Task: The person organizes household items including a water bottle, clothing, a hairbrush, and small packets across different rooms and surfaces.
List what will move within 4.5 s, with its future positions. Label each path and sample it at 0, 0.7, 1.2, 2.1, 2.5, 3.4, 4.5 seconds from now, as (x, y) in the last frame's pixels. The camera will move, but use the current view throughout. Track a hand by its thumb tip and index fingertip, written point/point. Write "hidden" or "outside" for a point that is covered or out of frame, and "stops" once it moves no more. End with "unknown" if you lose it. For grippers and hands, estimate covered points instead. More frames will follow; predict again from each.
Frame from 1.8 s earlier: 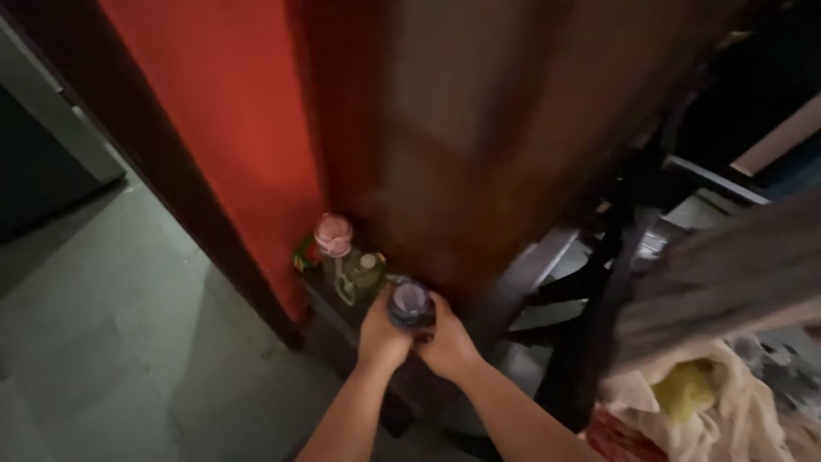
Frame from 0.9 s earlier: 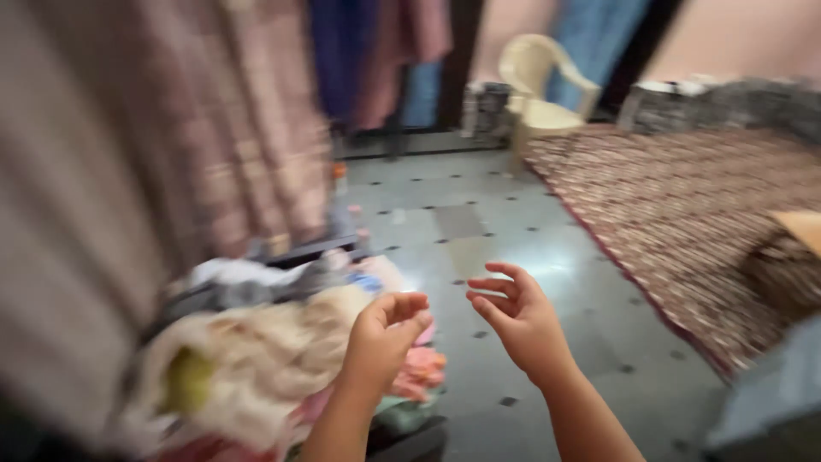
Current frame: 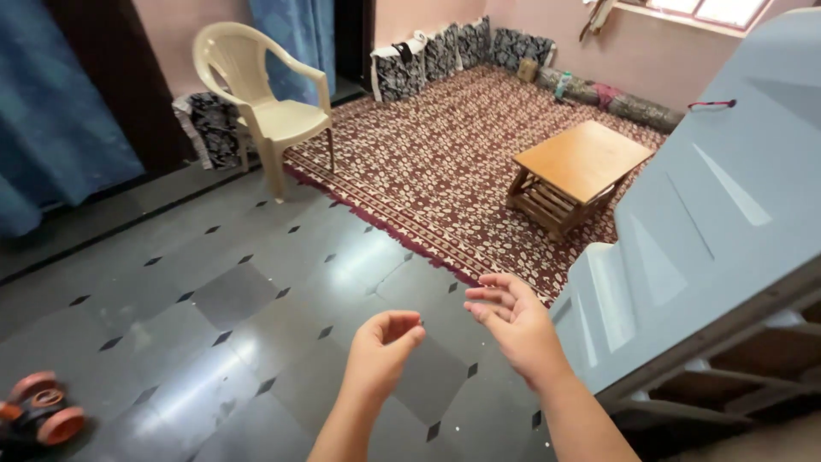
left hand: (419, 330)/(416, 319) (480, 142)/(477, 143) (461, 86)/(460, 88) (524, 51)/(523, 53) (533, 47)/(534, 49) (551, 119)/(549, 125) (538, 146)/(528, 154)
right hand: (477, 308)/(481, 281) (515, 127)/(516, 123) (496, 75)/(498, 73) (544, 49)/(546, 49) (553, 52)/(555, 52) (561, 123)/(564, 128) (530, 166)/(520, 175)

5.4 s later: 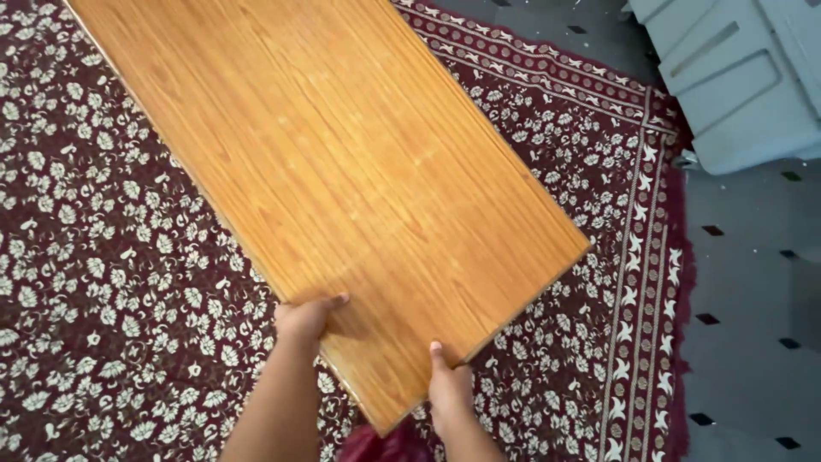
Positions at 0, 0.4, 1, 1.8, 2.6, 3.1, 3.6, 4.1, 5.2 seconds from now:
left hand: (342, 296)/(308, 299) (348, 296)/(331, 293) (259, 205)/(245, 201) (207, 103)/(187, 100) (173, 75)/(172, 86) (84, 141)/(88, 145) outside outside outside
right hand: (435, 345)/(448, 358) (331, 319)/(387, 290) (286, 246)/(363, 231) (248, 151)/(314, 162) (225, 158)/(231, 161) (164, 218)/(174, 221) (115, 281)/(131, 281) (95, 318)/(120, 319) outside

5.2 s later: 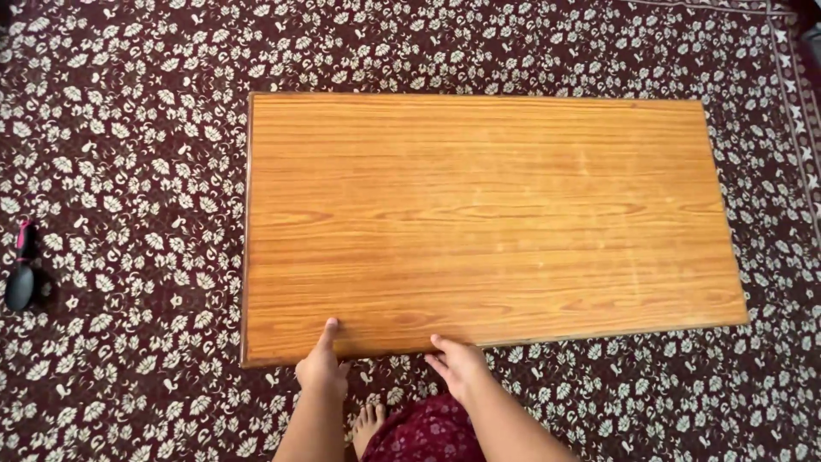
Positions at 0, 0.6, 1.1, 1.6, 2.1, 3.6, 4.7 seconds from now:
left hand: (333, 321)/(323, 343) (370, 324)/(341, 328) (441, 325)/(418, 333) (438, 327)/(413, 333) (315, 384)/(260, 396) outside outside
right hand: (434, 336)/(439, 330) (531, 324)/(531, 329) (655, 316)/(644, 319) (651, 314)/(648, 322) (556, 294)/(553, 290) outside unknown

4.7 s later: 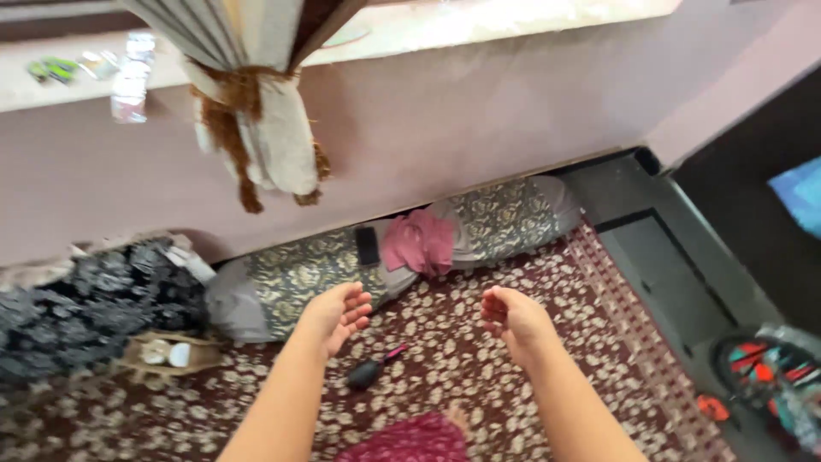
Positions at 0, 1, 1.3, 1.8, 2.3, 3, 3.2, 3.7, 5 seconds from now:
pink t-shirt: (418, 243) (418, 243) (418, 243) (418, 243) (414, 240) (403, 235) (396, 235) (394, 316) outside
left hand: (354, 285)/(360, 289) (432, 218)/(432, 225) (443, 225)/(445, 230) (450, 262)/(446, 265) (451, 266)/(442, 264) (402, 255)/(398, 257) (389, 264)/(384, 272) (430, 451)/(412, 445) unknown
right hand: (496, 289)/(488, 297) (492, 185)/(489, 192) (472, 203)/(472, 208) (460, 241)/(453, 240) (447, 248)/(444, 248) (413, 202)/(402, 198) (416, 196)/(405, 193) (386, 228)/(375, 245) unknown

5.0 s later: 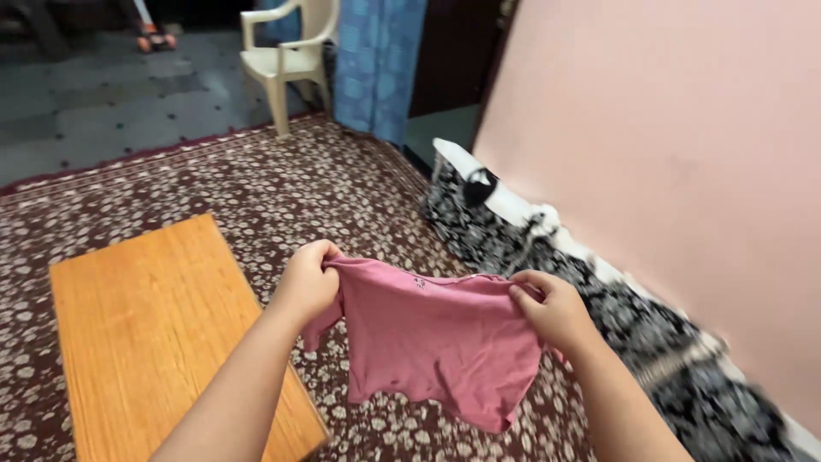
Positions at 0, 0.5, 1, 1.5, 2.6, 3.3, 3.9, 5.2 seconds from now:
pink t-shirt: (434, 340) (359, 182) (337, 92) (256, 48) outside outside outside outside
left hand: (328, 269)/(339, 263) (283, 164)/(284, 159) (274, 88)/(275, 87) (206, 54)/(208, 61) outside outside outside outside
right hand: (511, 290)/(512, 281) (413, 137)/(414, 143) (370, 73)/(368, 72) (273, 29)/(275, 23) outside outside outside outside

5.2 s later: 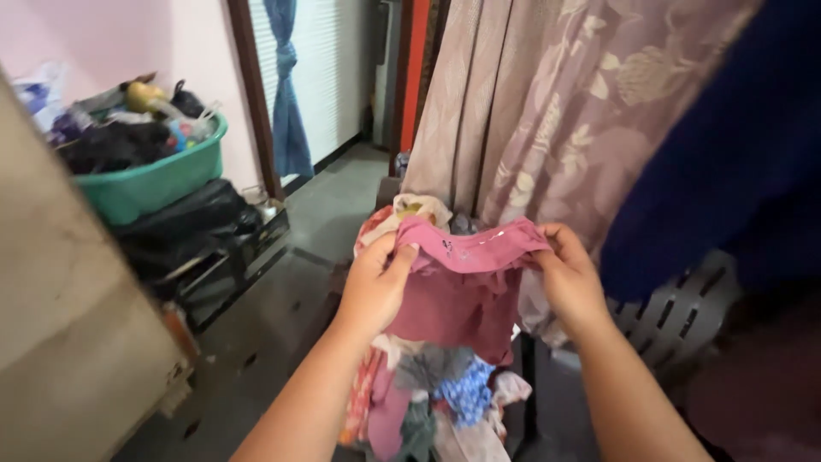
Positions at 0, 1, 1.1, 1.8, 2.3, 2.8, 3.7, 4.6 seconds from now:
pink t-shirt: (462, 282) (413, 231) (413, 231) hidden hidden hidden hidden hidden
left hand: (412, 245)/(421, 246) (437, 249)/(441, 246) (465, 263)/(472, 263) outside unknown
right hand: (535, 243)/(528, 233) (500, 263)/(501, 257) (531, 289)/(531, 279) unknown

